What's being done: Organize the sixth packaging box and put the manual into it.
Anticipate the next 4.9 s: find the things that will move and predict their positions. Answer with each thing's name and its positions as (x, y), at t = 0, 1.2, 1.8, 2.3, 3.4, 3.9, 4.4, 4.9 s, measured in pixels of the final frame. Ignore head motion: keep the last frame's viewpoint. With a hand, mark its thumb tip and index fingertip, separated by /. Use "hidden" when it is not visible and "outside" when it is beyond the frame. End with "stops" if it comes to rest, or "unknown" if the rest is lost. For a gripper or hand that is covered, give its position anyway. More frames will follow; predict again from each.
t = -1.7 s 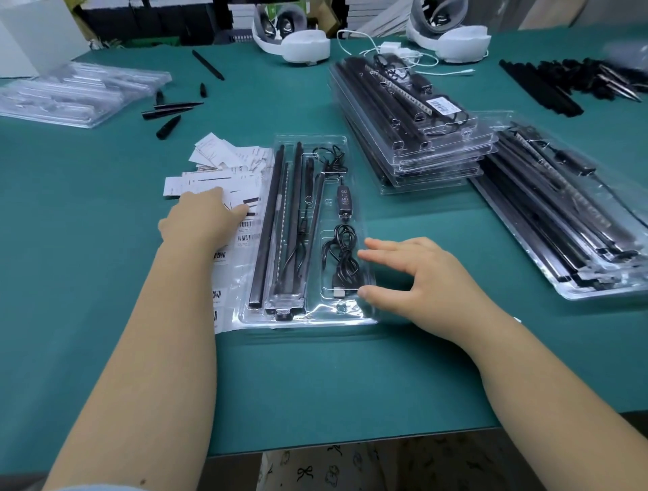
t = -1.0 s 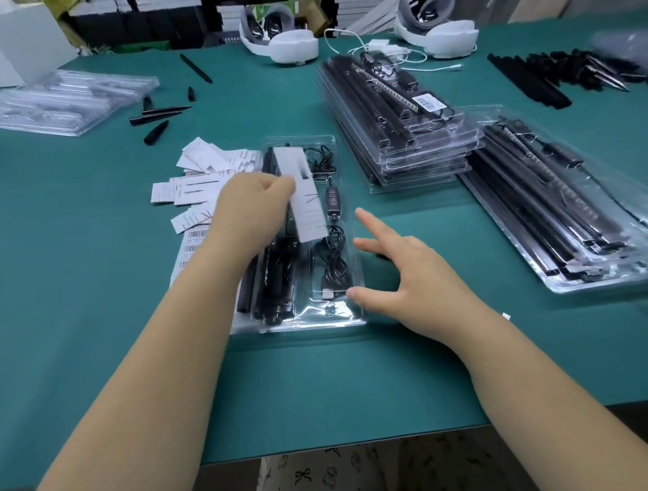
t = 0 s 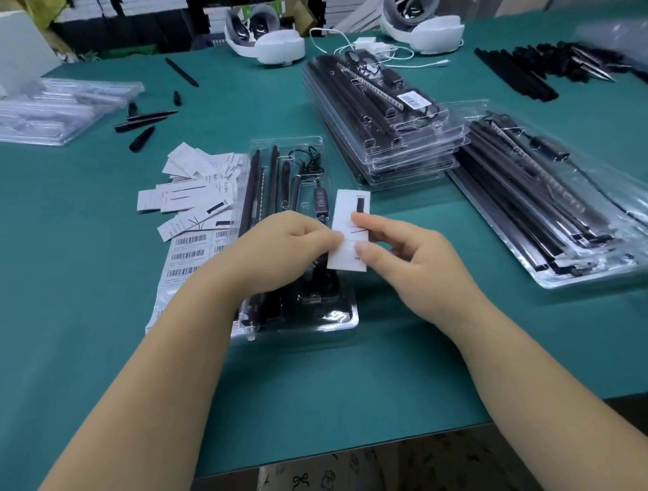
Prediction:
white folded paper manual: (349, 230) (406, 299) (342, 285) (338, 281) (323, 260) stops
left hand: (343, 232)/(313, 263) (332, 309)/(308, 282) (332, 308)/(310, 282) (333, 311)/(308, 284) (323, 268)/(326, 220) (322, 267)/(324, 223) (326, 268)/(329, 221) (332, 285)/(332, 224)
right hand: (352, 243)/(347, 213) (376, 278)/(374, 278) (337, 264)/(354, 248) (345, 305)/(337, 272) (331, 282)/(322, 247) (316, 284)/(322, 250) (332, 263)/(317, 244) (328, 268)/(335, 245)

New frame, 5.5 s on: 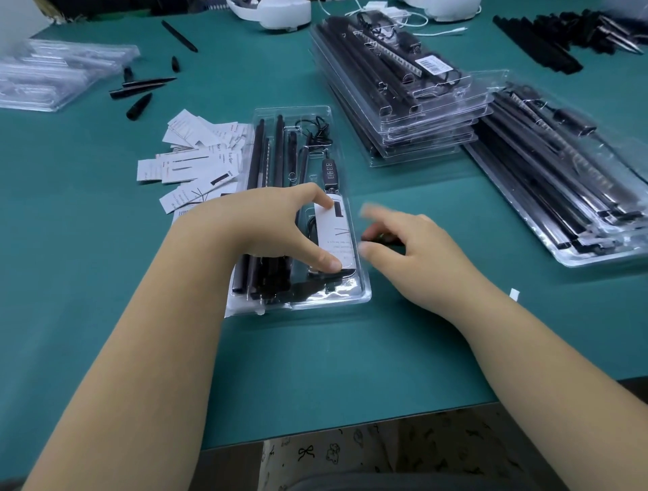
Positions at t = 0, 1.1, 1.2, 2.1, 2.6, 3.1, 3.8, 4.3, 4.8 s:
clear blister pack with black rods and USB cable: (299, 202) (302, 197) (301, 193) (311, 176) (314, 176) (313, 175) (314, 174) (315, 175) (329, 165)
white folded paper manual: (335, 233) (340, 220) (340, 215) (354, 181) (356, 180) (356, 178) (356, 179) (358, 180) (364, 167)
left hand: (346, 267)/(338, 199) (342, 266)/(335, 184) (344, 262)/(334, 181) (368, 221)/(338, 153) (352, 202)/(337, 151) (353, 209)/(336, 151) (355, 209)/(338, 154) (358, 208)/(337, 152) (356, 195)/(341, 155)
right hand: (354, 240)/(348, 203) (356, 238)/(369, 268) (351, 238)/(366, 263) (350, 221)/(366, 253) (356, 229)/(364, 247) (359, 227)/(366, 240) (357, 216)/(359, 235) (355, 220)/(368, 233) (361, 202)/(376, 236)

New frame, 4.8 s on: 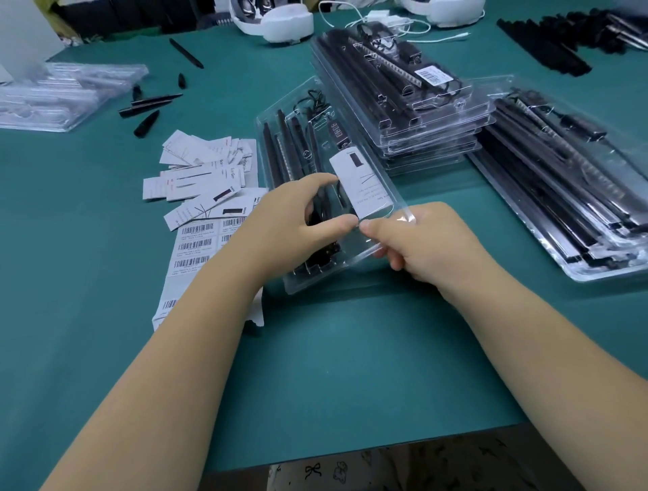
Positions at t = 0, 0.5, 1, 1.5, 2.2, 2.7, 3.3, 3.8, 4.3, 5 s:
clear blister pack with black rods and USB cable: (326, 182) (323, 157) (279, 183) (281, 185) (258, 143) (272, 160) (321, 184) (340, 212) (337, 235) (338, 237)
white folded paper manual: (360, 183) (332, 138) hidden hidden (304, 198) (291, 212) (273, 234) (296, 291) (299, 316) (303, 314)
left hand: (353, 211)/(339, 171) (314, 136)/(329, 168) (297, 167)/(307, 170) (296, 177)/(305, 178) (295, 162)/(311, 158) (275, 163)/(277, 164) (283, 228)/(290, 221) (299, 172)/(305, 183) (302, 206)/(286, 204) (274, 144)/(281, 186)
right hand: (359, 218)/(374, 253) (368, 168)/(396, 202) (312, 231)/(329, 215) (309, 241)/(319, 231) (358, 212)/(346, 230) (403, 162)/(352, 196) (391, 168)/(348, 179) (360, 211)/(369, 194) (349, 229)/(356, 206) (354, 225)/(359, 206)

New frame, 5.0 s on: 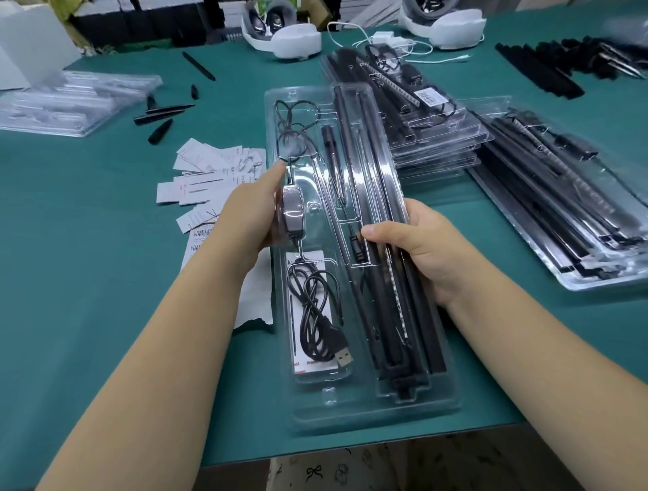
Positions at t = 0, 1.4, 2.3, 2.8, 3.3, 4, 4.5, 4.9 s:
clear blister pack with black rods and USB cable: (346, 241) (335, 291) (346, 282) stops
white folded paper manual: (312, 313) (333, 382) (311, 326) stops
sheet of barcode labels: (228, 253) (228, 253) (231, 265) (237, 254) (240, 257) (235, 263) (232, 260) (222, 242)
left hand: (287, 153)/(292, 193) (212, 166)/(226, 184) (273, 257)/(257, 223) (272, 209)/(272, 215) (269, 212)/(260, 223) (277, 234)/(274, 229) (257, 209)/(255, 221) (276, 209)/(272, 200)
right hand: (362, 230)/(367, 213) (343, 274)/(337, 244) (365, 234)/(375, 202) (364, 238)/(364, 213) (364, 237)/(360, 214) (325, 223)/(313, 225) (255, 291)/(251, 273) (327, 196)/(302, 199)

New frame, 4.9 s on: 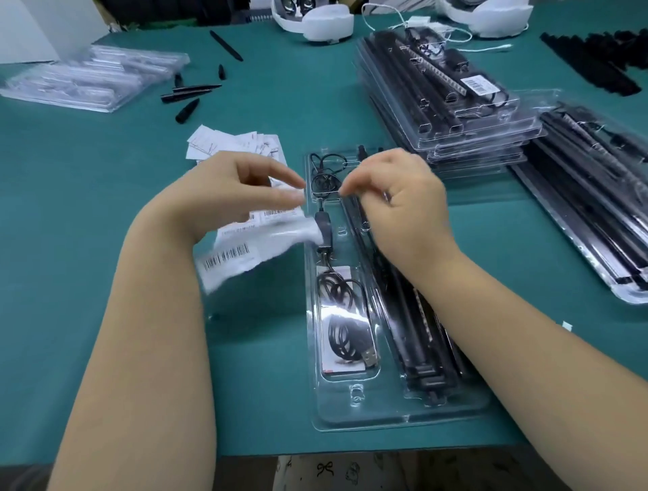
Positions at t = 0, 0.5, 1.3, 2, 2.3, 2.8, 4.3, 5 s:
sheet of barcode labels: (258, 228) (266, 257) (268, 259) (266, 255) (267, 255) (266, 255) (252, 243) (252, 243)
white barcode sticker: (237, 248) (236, 255) (240, 255) (239, 247) (239, 243) (238, 238) (383, 188) (377, 189)
left hand: (313, 196)/(307, 187) (276, 266)/(254, 241) (274, 259)/(275, 246) (277, 261)/(260, 241) (279, 252)/(259, 243) (274, 238)/(267, 232) (387, 195)/(369, 187) (336, 189)/(321, 184)
right hand: (366, 186)/(339, 187) (306, 271)/(292, 261) (307, 273)/(295, 266) (303, 271)/(293, 261) (303, 273)/(294, 265) (303, 269)/(293, 261) (372, 185)/(371, 191) (374, 174)/(375, 182)

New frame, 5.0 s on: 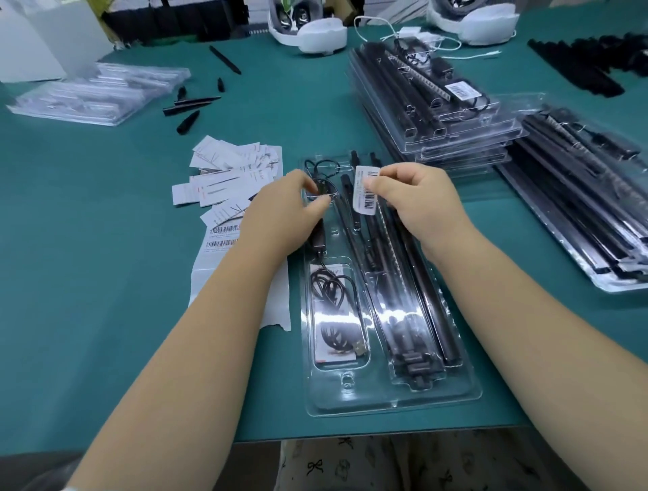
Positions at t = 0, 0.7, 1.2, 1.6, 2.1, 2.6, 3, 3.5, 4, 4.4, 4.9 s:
clear blister pack with black rods and USB cable: (370, 273) (393, 298) (393, 293) stops
white folded paper manual: (333, 314) (366, 361) (368, 363) (366, 365) (365, 368) (363, 366) stops
white barcode sticker: (366, 189) (356, 194) (324, 185) (326, 185) (325, 189) (324, 188) (326, 190) (327, 198) stops
left hand: (328, 191)/(314, 187) (336, 227)/(301, 221) (338, 224)/(308, 197) (334, 195)/(307, 206) (325, 203)/(306, 211) (323, 207)/(308, 211) (341, 228)/(308, 212) (341, 227)/(307, 211) (335, 217)/(307, 212) stops
right hand: (362, 176)/(363, 183) (352, 186)/(355, 186) (319, 180)/(325, 190) (322, 182)/(335, 196) (315, 201)/(325, 190) (311, 201)/(326, 186) (308, 205)/(328, 161) (306, 181)/(326, 174) (307, 196)/(334, 189) (316, 185)/(328, 179) (324, 168)/(327, 177)

